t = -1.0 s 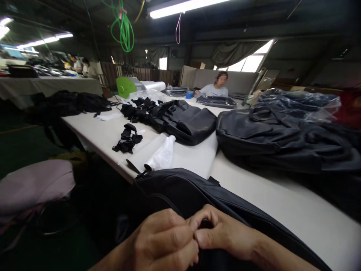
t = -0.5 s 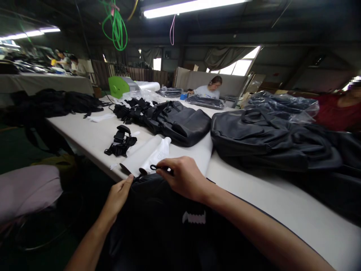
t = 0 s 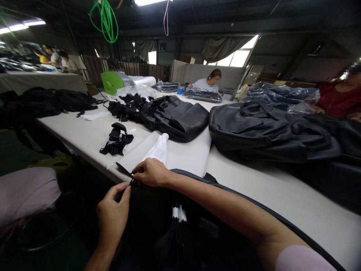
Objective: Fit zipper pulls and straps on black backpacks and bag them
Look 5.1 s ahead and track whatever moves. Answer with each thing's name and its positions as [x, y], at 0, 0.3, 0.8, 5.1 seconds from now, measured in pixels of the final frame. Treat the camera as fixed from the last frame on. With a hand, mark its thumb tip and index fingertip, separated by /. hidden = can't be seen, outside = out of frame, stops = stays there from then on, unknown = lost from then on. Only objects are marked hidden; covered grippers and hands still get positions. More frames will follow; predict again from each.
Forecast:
black backpack: [189, 226] [189, 228] [197, 234] outside
folded black strap with white band: [177, 222] [177, 222] [177, 222] outside
left hand: [131, 186]/[129, 184] [133, 182]/[132, 182] [131, 185]/[130, 186] outside

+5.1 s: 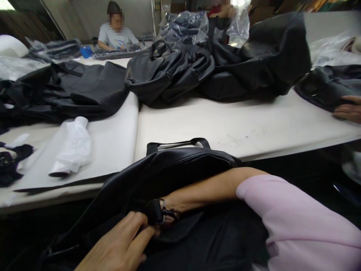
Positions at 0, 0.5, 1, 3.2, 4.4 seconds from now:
black backpack: [169, 222] [163, 223] [153, 191] [155, 169] [155, 169]
white translucent plastic bag: [72, 148] [72, 148] [72, 148] [84, 129] [101, 128]
left hand: [135, 239]/[151, 225] [135, 237]/[146, 219] [120, 214]/[120, 219] [64, 141]/[71, 149] [85, 132]/[80, 137]

